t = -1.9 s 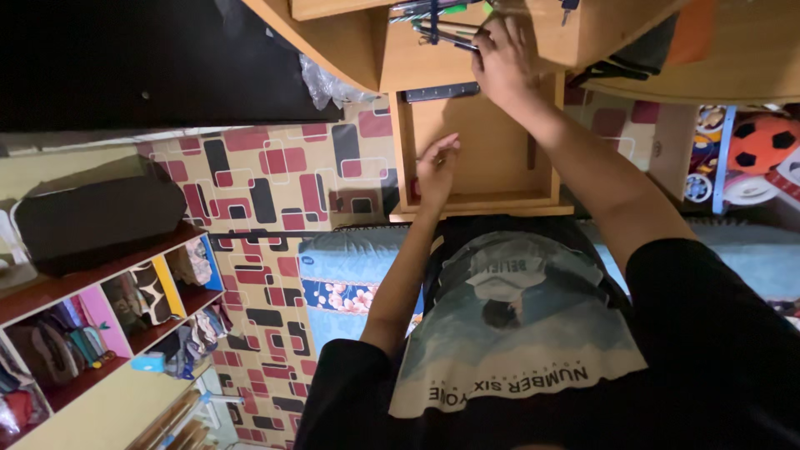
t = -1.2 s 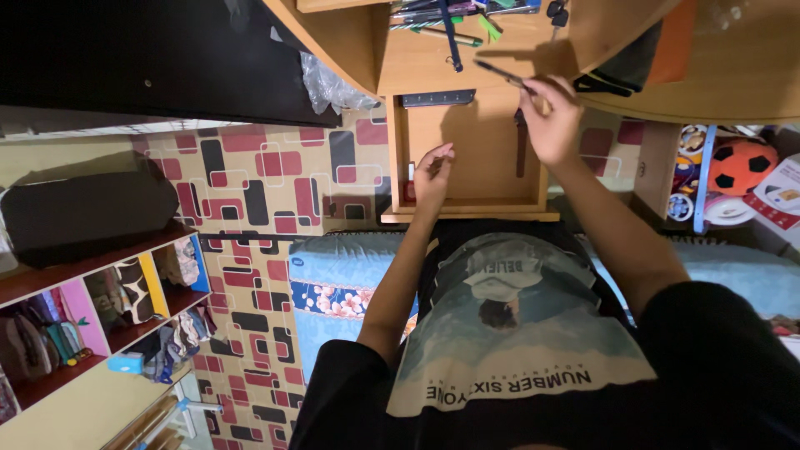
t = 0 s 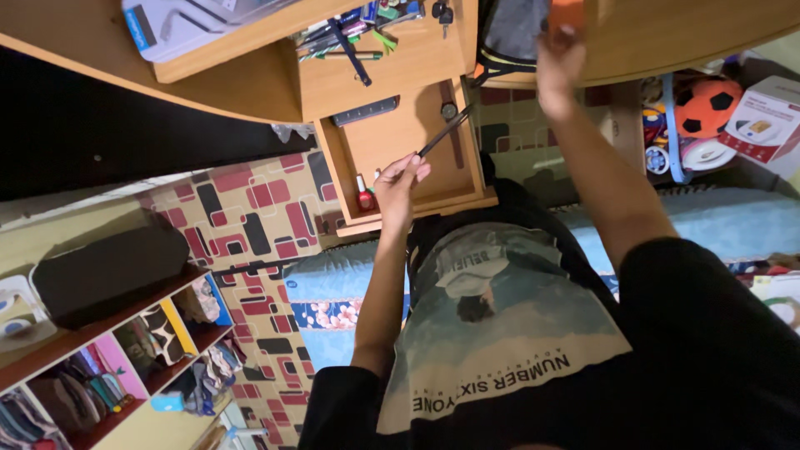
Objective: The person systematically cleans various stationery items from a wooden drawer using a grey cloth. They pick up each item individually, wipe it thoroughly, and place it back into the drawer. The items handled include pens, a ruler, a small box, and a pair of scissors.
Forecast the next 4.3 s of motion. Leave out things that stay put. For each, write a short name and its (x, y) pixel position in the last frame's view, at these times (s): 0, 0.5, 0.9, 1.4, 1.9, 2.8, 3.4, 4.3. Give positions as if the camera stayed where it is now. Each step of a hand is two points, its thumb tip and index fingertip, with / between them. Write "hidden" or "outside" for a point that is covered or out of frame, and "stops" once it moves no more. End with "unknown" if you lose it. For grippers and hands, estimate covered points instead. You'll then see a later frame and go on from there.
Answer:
black pen: (445, 130) (442, 116) (507, 102) (503, 95) (499, 98) (493, 103) (482, 107) (466, 114)
grey cloth: (512, 35) (545, 46) (504, 132) (483, 126) (512, 103) (481, 134) (483, 153) (462, 160)
left hand: (413, 161)/(416, 154) (420, 153)/(420, 146) (475, 145)/(466, 126) (469, 152)/(471, 145) (467, 158)/(470, 149) (455, 143)/(454, 131) (452, 164)/(431, 130) (435, 156)/(431, 148)
right hand: (541, 36)/(553, 25) (545, 48)/(536, 41) (531, 133)/(502, 107) (494, 128)/(485, 116) (529, 94)/(512, 79) (483, 133)/(481, 114) (484, 165)/(477, 137) (459, 183)/(449, 166)

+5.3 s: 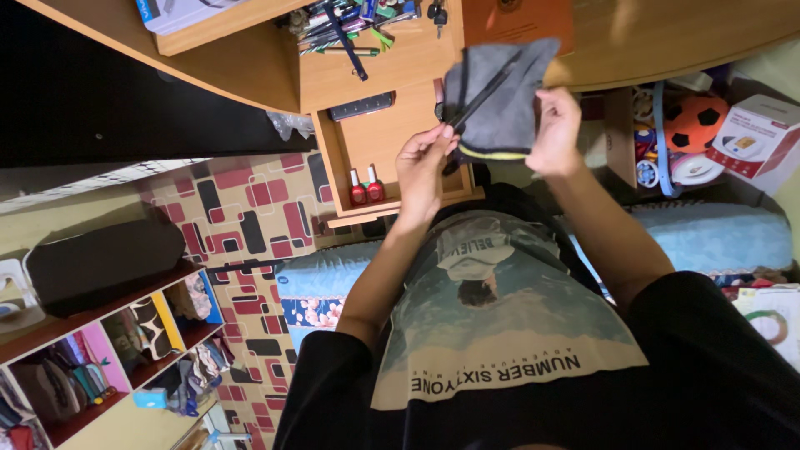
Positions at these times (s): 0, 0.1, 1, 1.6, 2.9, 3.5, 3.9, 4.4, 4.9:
black pen: (484, 93) (483, 95) (481, 105) (458, 137) (370, 138) (374, 130) (383, 114) (379, 120) (379, 99)
grey cloth: (496, 100) (489, 110) (489, 113) (550, 53) (529, 12) stops
left hand: (444, 136)/(443, 128) (454, 135)/(450, 127) (461, 140)/(458, 121) (451, 158)/(449, 147) (387, 162)/(391, 155) (407, 158)/(392, 148) (406, 163)/(398, 153) (404, 167)/(395, 158) (405, 169)/(397, 160)
right hand: (536, 86)/(517, 72) (528, 90)/(501, 81) (535, 87)/(499, 82) (580, 35)/(548, 22) (437, 132)/(428, 126) (394, 138)/(393, 135) (404, 115)/(398, 115) (393, 130)/(393, 123) (401, 104)/(394, 100)

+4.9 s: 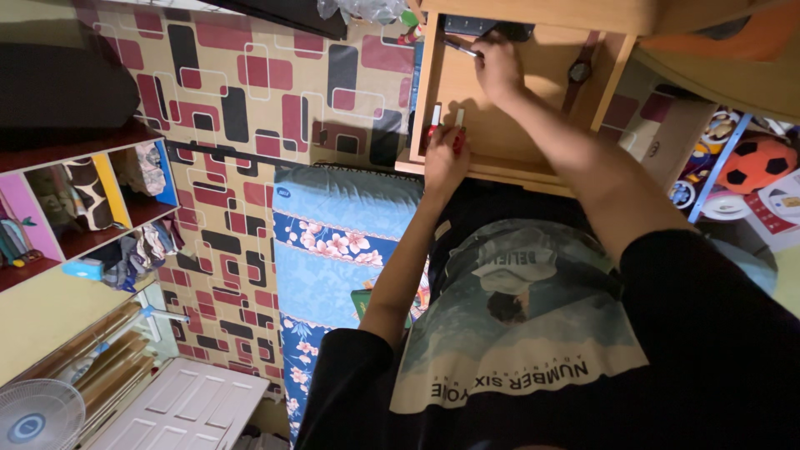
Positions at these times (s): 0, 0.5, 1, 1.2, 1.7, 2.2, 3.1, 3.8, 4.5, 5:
beige pen with green ends: hidden hidden hidden hidden hidden hidden outside (648, 82) (652, 99) (687, 134)
long dark blue pen-like stick: (539, 2) (539, 2) (539, 2) (539, 2) (539, 2) (539, 2) (539, 2) (539, 2) (569, 87) (569, 95)
left hand: (465, 142)/(460, 128) (464, 145)/(459, 130) (464, 147)/(460, 131) (463, 145)/(459, 130) (463, 144)/(459, 130) (477, 135)/(479, 119) (485, 135)/(489, 120) (484, 108)/(482, 82) (502, 104)/(518, 82) (514, 102)/(525, 86)
right hand: (479, 58)/(473, 50) (481, 54)/(482, 51) (487, 47)/(490, 46) (480, 47)/(491, 43) (484, 61)/(494, 63) (525, 70)/(533, 75) (547, 0)/outside (595, 81)/(605, 74) (593, 114)/(597, 110) (586, 132)/(585, 128)

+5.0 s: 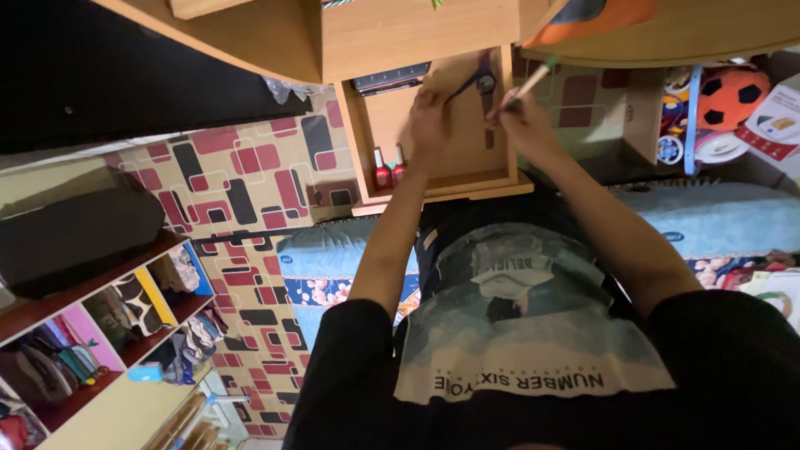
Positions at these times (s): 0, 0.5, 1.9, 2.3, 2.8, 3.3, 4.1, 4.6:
grey cloth: (579, 10) (579, 10) (579, 10) (579, 10) (579, 10) (579, 10) (579, 10) outside
beige pen with green ends: (529, 84) (472, 76) (460, 88) (459, 95) (458, 95) (486, 104) stops
long dark blue pen-like stick: (464, 85) (429, 114) (376, 71) (381, 69) (389, 72) stops
left hand: (442, 107)/(446, 90) (411, 131)/(414, 118) (354, 67)/(352, 56) (356, 88)/(361, 58) (398, 107)/(392, 91) (476, 140)/(458, 118) (471, 140)/(471, 129) (467, 140)/(464, 128)
right hand: (504, 112)/(502, 109) (437, 107)/(458, 98) (428, 100)/(433, 99) (430, 111)/(428, 108) (438, 122)/(433, 118) (474, 133)/(459, 134) (564, 26)/(562, 24) outside

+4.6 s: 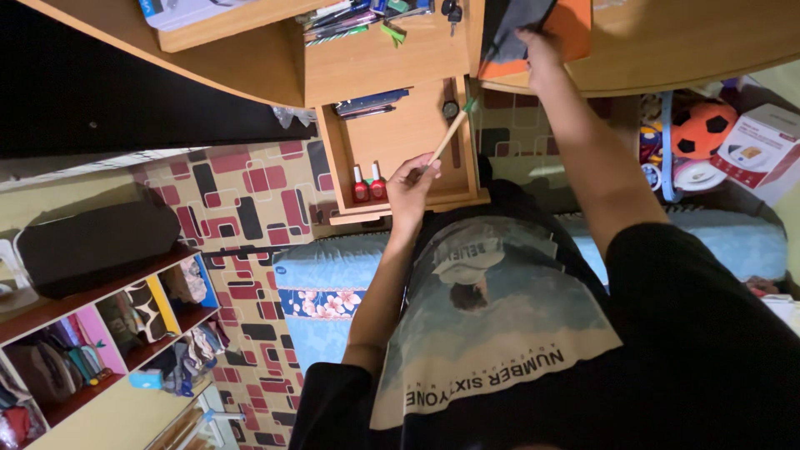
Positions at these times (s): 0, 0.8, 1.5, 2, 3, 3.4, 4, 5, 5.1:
grey cloth: (515, 27) (490, 108) (511, 103) (509, 114) (512, 116) (501, 119) (500, 122) (513, 102) (526, 86)
beige pen with green ends: (450, 132) (488, 103) (487, 125) (479, 127) (467, 131) hidden hidden (458, 137) (464, 129)
left hand: (437, 166)/(433, 156) (472, 140)/(465, 136) (472, 148)/(472, 142) (478, 155)/(477, 150) (454, 148)/(454, 138) (448, 148)/(451, 137) (455, 153)/(454, 141) (446, 159)/(440, 163) (441, 160)/(436, 155)
right hand: (517, 32)/(522, 31) (543, 112)/(510, 91) (520, 110)/(517, 108) (512, 115)/(511, 102) (492, 136)/(495, 124) (500, 146)/(502, 149) (499, 151)/(472, 145) (534, 117)/(515, 106) (544, 109)/(531, 92)

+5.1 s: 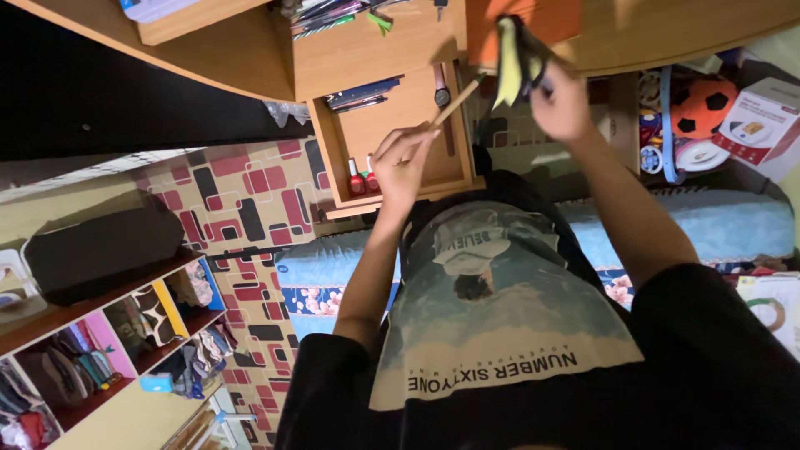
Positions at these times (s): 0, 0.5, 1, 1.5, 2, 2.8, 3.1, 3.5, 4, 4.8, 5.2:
grey cloth: (519, 60) (518, 33) (524, 34) (531, 19) (511, 25) stops
beige pen with green ends: (456, 103) (434, 134) (432, 135) (431, 137) (398, 145) (343, 111) (340, 103) (335, 103) (336, 101) (312, 95) (312, 95)
left hand: (434, 136)/(429, 129) (420, 158)/(413, 150) (420, 160)/(415, 153) (419, 158)/(413, 151) (401, 161)/(398, 153) (355, 149)/(343, 136) (370, 150)/(359, 137) (372, 143)/(352, 125) (365, 132)/(339, 113) (366, 134)/(353, 116) (356, 99)/(343, 77)
right hand: (537, 85)/(524, 67) outside (561, 10)/outside (509, 55)/(513, 22) (445, 124)/(439, 112) (381, 113)/(379, 109) (375, 104)/(376, 98) (378, 106)/(374, 102) (385, 101)/(385, 99) (378, 104)/(385, 97) (350, 54)/(352, 49)

